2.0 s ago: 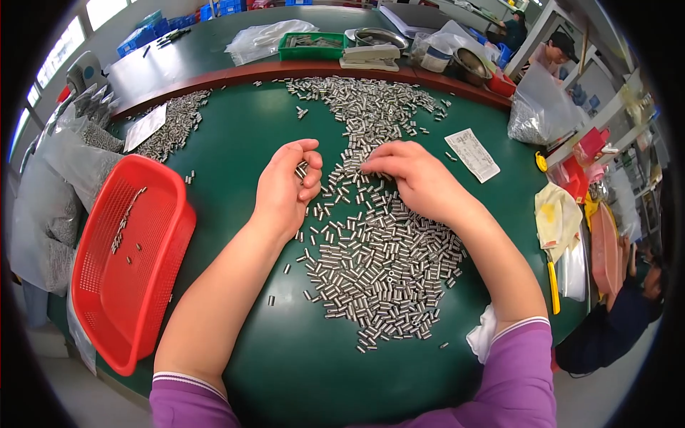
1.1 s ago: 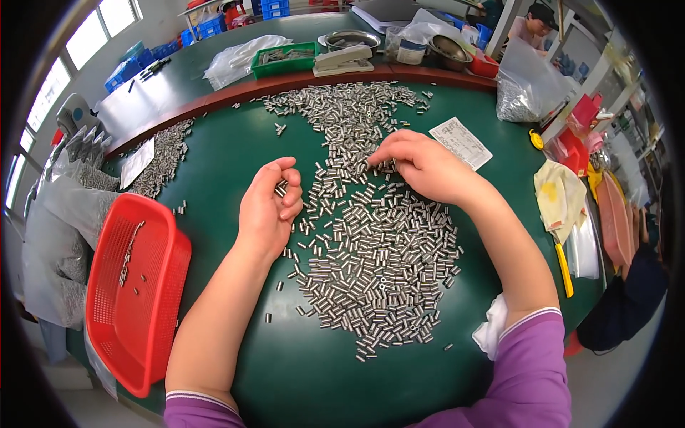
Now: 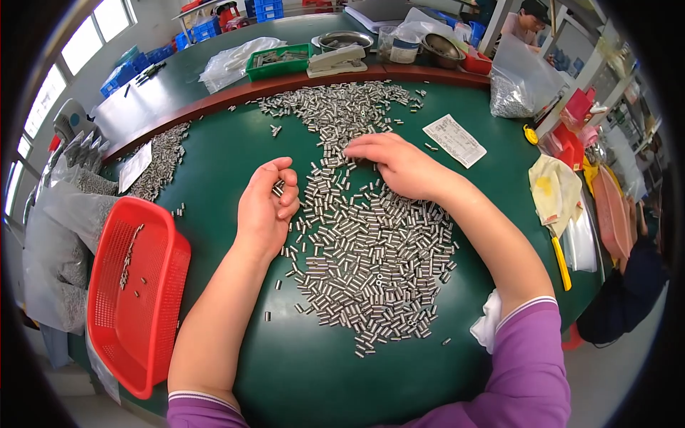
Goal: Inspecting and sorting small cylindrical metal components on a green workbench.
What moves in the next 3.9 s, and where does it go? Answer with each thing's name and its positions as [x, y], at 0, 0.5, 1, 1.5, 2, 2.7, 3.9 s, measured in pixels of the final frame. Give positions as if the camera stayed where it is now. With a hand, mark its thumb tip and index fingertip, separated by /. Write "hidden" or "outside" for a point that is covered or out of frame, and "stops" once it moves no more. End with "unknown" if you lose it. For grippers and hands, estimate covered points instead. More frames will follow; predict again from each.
right hand: [383, 162]/[350, 155] [386, 152]/[352, 149] [397, 198]/[368, 200] [334, 206]/[316, 193] [373, 143]/[341, 137] [380, 149]/[348, 154] [368, 139]/[331, 137]

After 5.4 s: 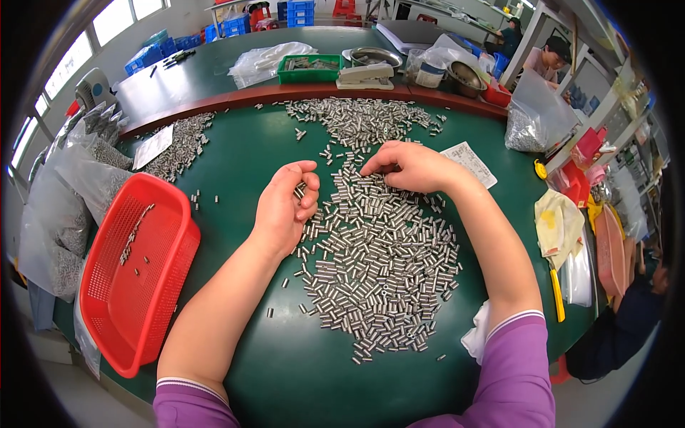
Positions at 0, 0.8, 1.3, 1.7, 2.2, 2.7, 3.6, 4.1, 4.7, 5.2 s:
handful of small metal cylinders: [300, 190] [300, 191] [300, 191] [297, 189] [275, 192] [277, 188] [268, 165] [265, 163] stops
right hand: [391, 181]/[367, 174] [396, 201]/[373, 205] [356, 200]/[333, 189] [353, 213]/[329, 200] [337, 218]/[325, 211] [398, 199]/[386, 184] [378, 189]/[356, 170] [397, 178]/[377, 161] [360, 202]/[347, 181] [385, 190]/[372, 175]

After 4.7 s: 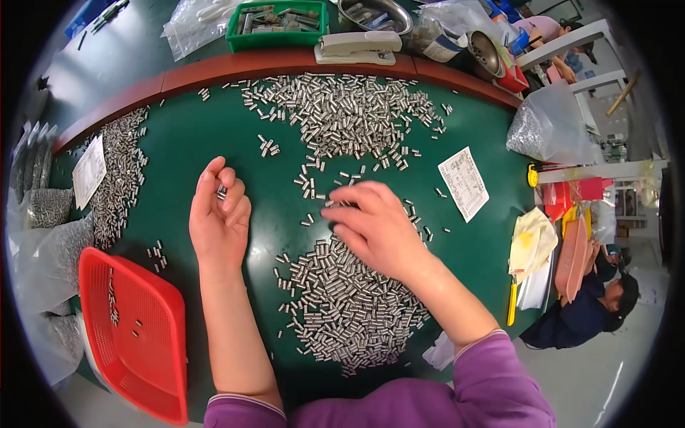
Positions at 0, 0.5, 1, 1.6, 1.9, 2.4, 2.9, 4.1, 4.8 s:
handful of small metal cylinders: [222, 192] [222, 193] [223, 195] [227, 194] [229, 194] [227, 196] [226, 196] [226, 196] [257, 203]
right hand: [343, 231]/[330, 208] [372, 215]/[359, 199] [343, 215]/[333, 199] [341, 223]/[326, 212] [330, 174]/[318, 146] [362, 164]/[350, 140] [348, 166]/[338, 143] [362, 137]/[354, 129] [320, 175]/[309, 154]

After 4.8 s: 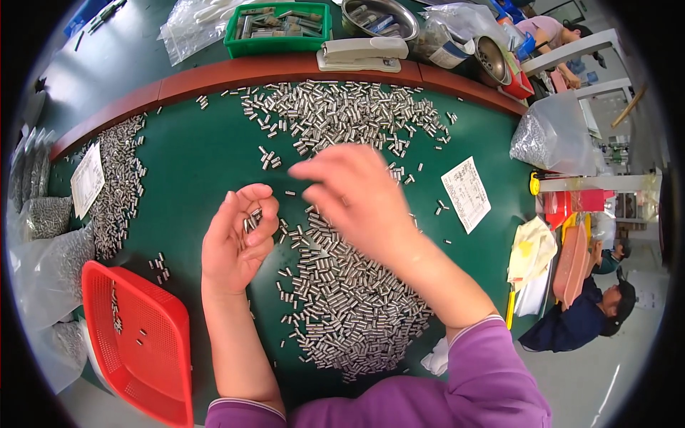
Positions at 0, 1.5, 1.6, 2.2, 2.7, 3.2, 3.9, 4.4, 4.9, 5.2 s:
handful of small metal cylinders: [252, 220] [236, 214] [237, 214] [244, 224] [229, 225] [230, 226] [232, 225] [243, 231] [259, 241] [250, 248]
left hand: [225, 190]/[262, 186] [228, 205]/[240, 181] [230, 205]/[242, 180] [236, 202]/[255, 193] [222, 205]/[233, 189] [223, 201]/[236, 191] [225, 198]/[238, 188] [229, 207]/[255, 200] [256, 210]/[274, 215] [245, 219]/[261, 225]
right hand: [315, 192]/[303, 171] [341, 223]/[342, 218] [341, 229]/[343, 224] [362, 167]/[351, 146] [349, 182]/[335, 159] [383, 153]/[368, 130] [416, 136]/[411, 122] [374, 145]/[378, 140] [430, 73]/[419, 59] [404, 61]/[388, 55]

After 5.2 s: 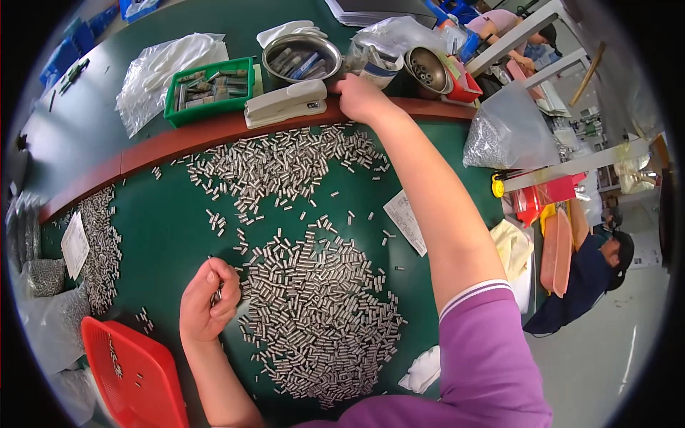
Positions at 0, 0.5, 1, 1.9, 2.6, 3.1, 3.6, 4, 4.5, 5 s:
handful of small metal cylinders: [216, 294] [210, 297] [207, 306] [199, 311] [201, 308] [203, 306] stops
left hand: [209, 270]/[224, 274] [204, 270]/[215, 274] [199, 280]/[208, 284] [191, 286]/[198, 288] [196, 283]/[203, 284] [198, 280]/[204, 280] [197, 278]/[205, 278] unknown
right hand: [345, 94]/[330, 91] [351, 92]/[339, 86] [368, 64]/[365, 53] [362, 47]/[357, 43] [283, 100]/[269, 94] [352, 97]/[330, 101] [398, 93]/[388, 92] [408, 100]/[400, 100] [336, 98]/[323, 101] [317, 64]/[318, 59]

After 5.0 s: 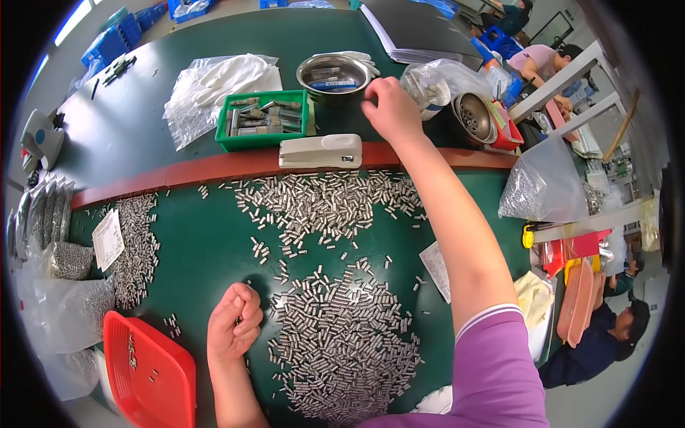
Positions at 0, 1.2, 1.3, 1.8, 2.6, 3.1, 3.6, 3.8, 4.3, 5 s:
handful of small metal cylinders: [238, 320] [234, 318] [235, 314] [236, 309] [252, 313] [237, 317] [240, 318] [236, 317] [237, 318] [242, 315]
steel bowl holding small tool cases: [334, 76] [329, 75] [332, 74] [361, 108] stops
clear plastic jar with label: [427, 92] [427, 92] [427, 92] [419, 99] [426, 119] stops
left hand: [235, 296]/[243, 295] [232, 294]/[240, 295] [234, 291]/[241, 293] [237, 286]/[243, 284] [236, 281]/[262, 297] [233, 287]/[244, 297] [234, 292]/[244, 301] stops
right hand: [367, 102]/[368, 97] [348, 100]/[350, 95] [349, 94]/[349, 89] [412, 108]/[420, 96] [326, 321]/[302, 309] [414, 234]/[417, 209] [415, 220]/[410, 201] [404, 241]/[389, 227] [391, 244]/[372, 235] [385, 227]/[363, 215]

